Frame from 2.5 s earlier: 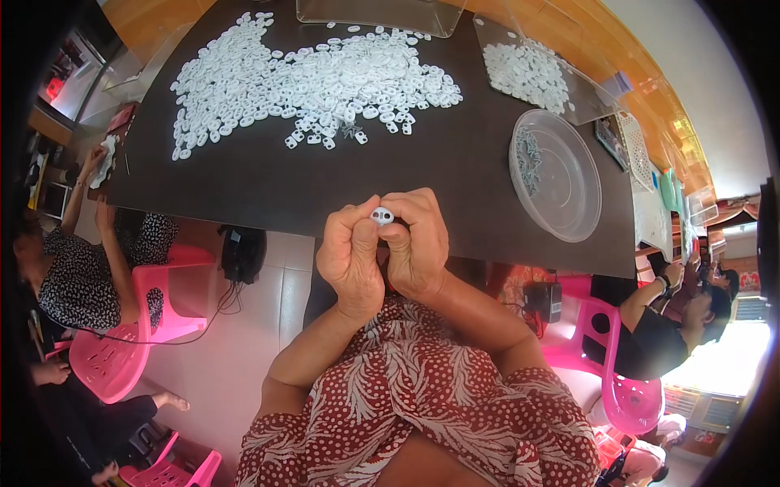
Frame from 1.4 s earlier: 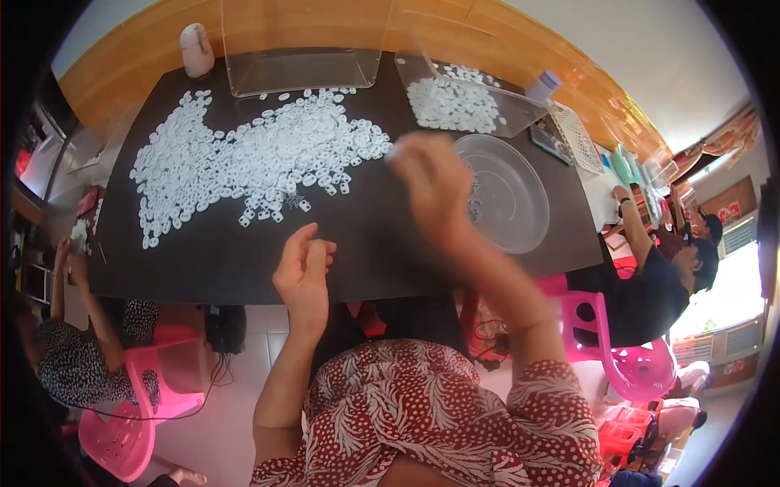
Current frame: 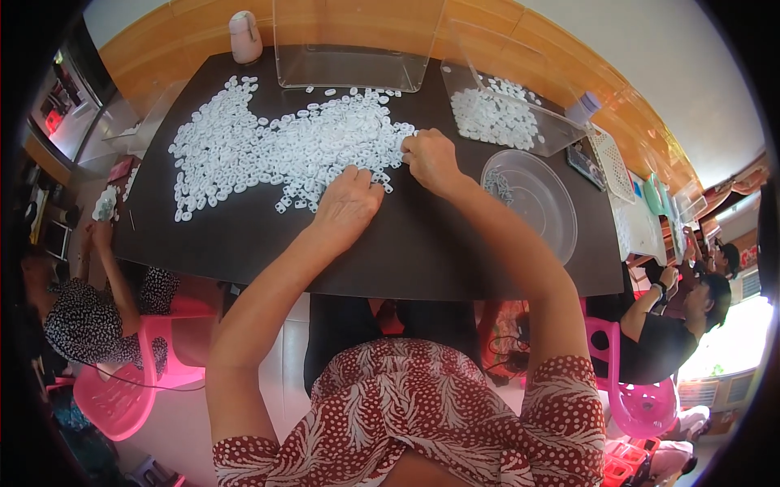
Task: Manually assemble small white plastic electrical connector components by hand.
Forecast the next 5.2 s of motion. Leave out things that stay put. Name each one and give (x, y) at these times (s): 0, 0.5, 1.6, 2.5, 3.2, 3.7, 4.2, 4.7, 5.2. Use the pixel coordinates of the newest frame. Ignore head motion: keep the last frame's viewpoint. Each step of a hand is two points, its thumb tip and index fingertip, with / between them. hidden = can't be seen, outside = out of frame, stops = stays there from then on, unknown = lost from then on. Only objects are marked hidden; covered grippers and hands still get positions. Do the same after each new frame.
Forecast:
small white plastic insert: hidden hidden (332, 237) (332, 239) (328, 232) (346, 247) (349, 251) stops
tiny metal spring: hidden hidden hidden hidden (353, 222) (356, 247) (357, 250) (357, 251) (353, 254)
left hand: (367, 200)/(368, 197) (365, 200)/(366, 195) (329, 232)/(330, 233) (332, 236)/(332, 235) (331, 236)/(331, 230) (349, 247)/(348, 242) (352, 251)/(352, 248) (350, 256)/(351, 252) (348, 257)/(347, 255)
right hand: (408, 156)/(407, 152) (405, 170)/(405, 169) (355, 196)/(353, 194) (357, 187)/(360, 189) (359, 222)/(357, 209) (363, 246)/(359, 231) (363, 250)/(361, 235) (363, 252)/(359, 239) (358, 254)/(356, 243)

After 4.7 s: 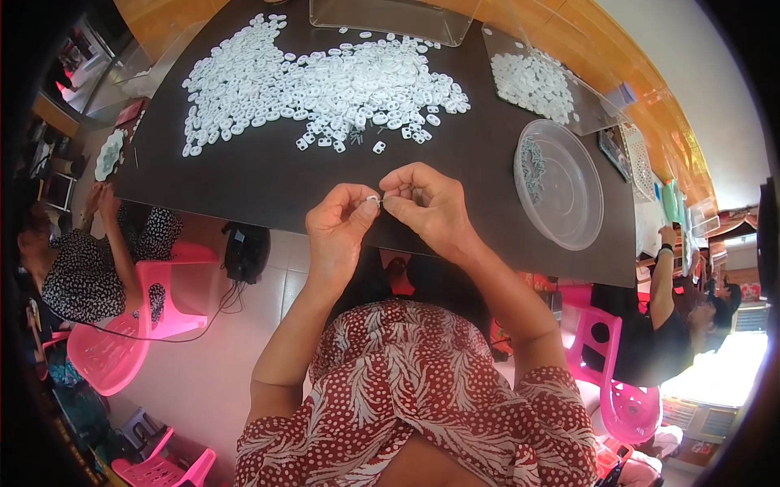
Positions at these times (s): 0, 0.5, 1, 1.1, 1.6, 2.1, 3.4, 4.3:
small white plastic insert: (373, 200) (370, 203) (372, 202) (368, 200) (373, 199) (366, 193) (367, 218) (366, 190)
tiny metal spring: (381, 198) (378, 201) hidden hidden hidden hidden (375, 216) (372, 187)
left hand: (374, 202)/(376, 199) (372, 204)/(371, 202) (371, 206)/(370, 200) (370, 205)/(369, 199) (369, 204)/(368, 196) (364, 193)/(367, 186) (360, 218)/(360, 209) (362, 193)/(361, 179)
right hand: (389, 201)/(386, 186) (384, 201)/(383, 190) (382, 200)/(381, 191) (382, 198)/(381, 190) (384, 198)/(385, 198) (382, 193)/(380, 191) (385, 222)/(386, 210) (431, 137)/(432, 132)

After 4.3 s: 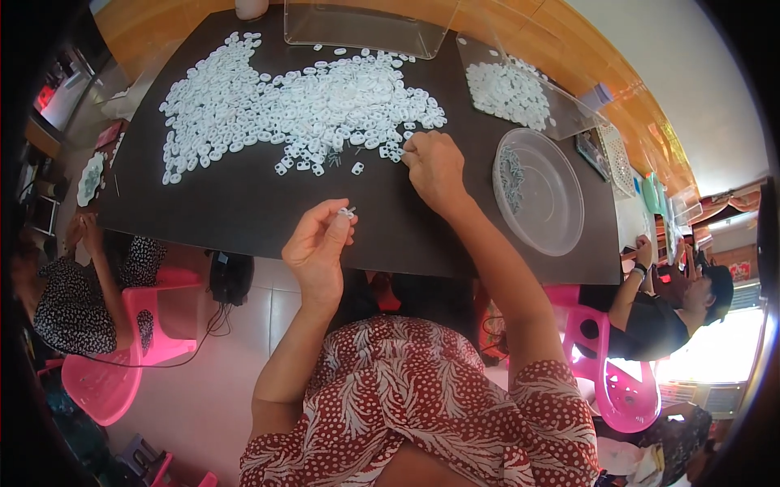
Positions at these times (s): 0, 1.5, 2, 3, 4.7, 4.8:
small white plastic insert: (347, 213) (356, 217) (362, 228) (359, 229) (373, 229) (375, 229)
tiny metal spring: (353, 209) (362, 212) (366, 220) hidden hidden hidden
left hand: (344, 216)/(342, 201) (353, 221)/(352, 203) (357, 229)/(357, 216) (357, 232)/(355, 218) (362, 222)/(364, 207) (363, 223)/(366, 207)
right hand: (409, 153)/(411, 148) (383, 196)/(374, 201) (384, 208)/(373, 204) (377, 214)/(367, 205) (379, 237)/(380, 213) (380, 237)/(382, 214)

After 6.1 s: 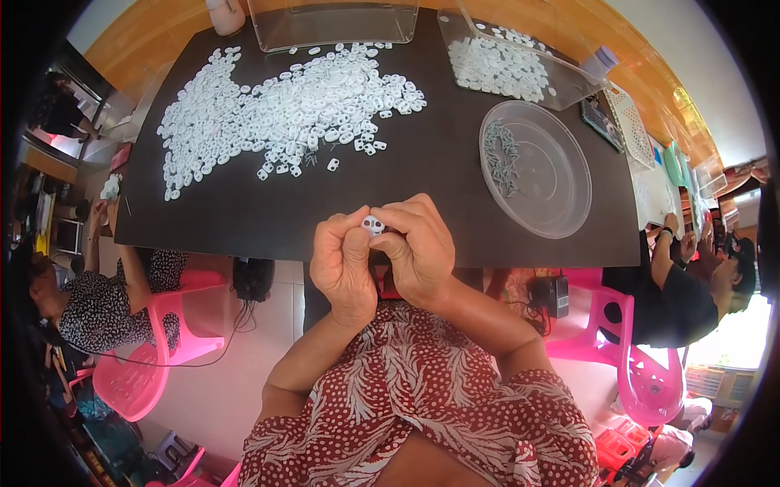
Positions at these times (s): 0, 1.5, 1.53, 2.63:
left hand: (358, 233)/(361, 216) (336, 171)/(340, 170) (333, 169)/(339, 167) (352, 206)/(348, 204)
right hand: (370, 235)/(382, 211) (528, 34)/(530, 24) (526, 30)/(528, 21) (380, 147)/(378, 143)

